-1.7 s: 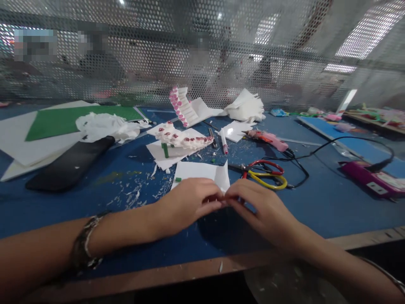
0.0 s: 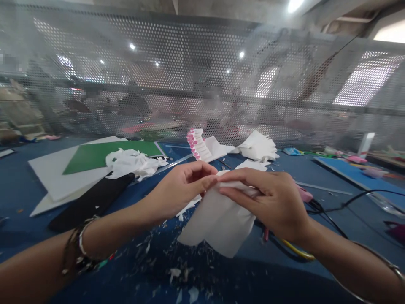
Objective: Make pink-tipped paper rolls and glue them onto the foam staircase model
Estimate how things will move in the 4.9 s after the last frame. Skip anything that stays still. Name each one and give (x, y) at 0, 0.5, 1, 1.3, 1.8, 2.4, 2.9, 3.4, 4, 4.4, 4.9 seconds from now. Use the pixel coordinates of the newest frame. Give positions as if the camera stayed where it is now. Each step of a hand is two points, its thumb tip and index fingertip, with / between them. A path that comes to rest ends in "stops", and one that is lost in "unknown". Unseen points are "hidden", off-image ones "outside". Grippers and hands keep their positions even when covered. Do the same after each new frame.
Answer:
white tissue paper sheet: (219, 218) (223, 211) (225, 213) (226, 213) (227, 227) (223, 232) (226, 225) (225, 226) (225, 248) (218, 226) (220, 220)
left hand: (220, 177)/(218, 182) (221, 180)/(222, 182) (219, 182)/(223, 186) (223, 190)/(223, 190) (222, 184)/(224, 189) (222, 187)/(220, 188) (222, 184)/(220, 185) (222, 186)/(222, 187) (222, 185)/(220, 187) (220, 180)/(220, 184) (223, 186)/(223, 189)
right hand: (222, 188)/(216, 184) (224, 186)/(219, 187) (223, 183)/(225, 187) (223, 184)/(226, 188) (227, 181)/(232, 187) (226, 184)/(228, 186) (230, 182)/(231, 184) (228, 180)/(233, 186) (233, 177)/(233, 181) (223, 193)/(218, 187) (229, 189)/(222, 193)

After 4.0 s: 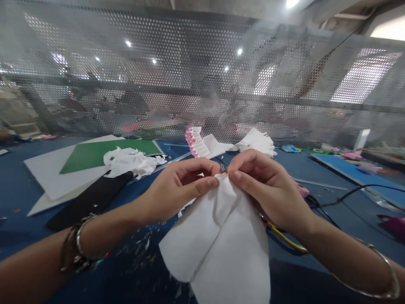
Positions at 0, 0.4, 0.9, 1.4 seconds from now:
white tissue paper sheet: (223, 242) (216, 221) (217, 215) (225, 216)
right hand: (230, 173)/(230, 177) (221, 190)/(215, 183) (226, 185)/(220, 189) (228, 181)/(227, 182)

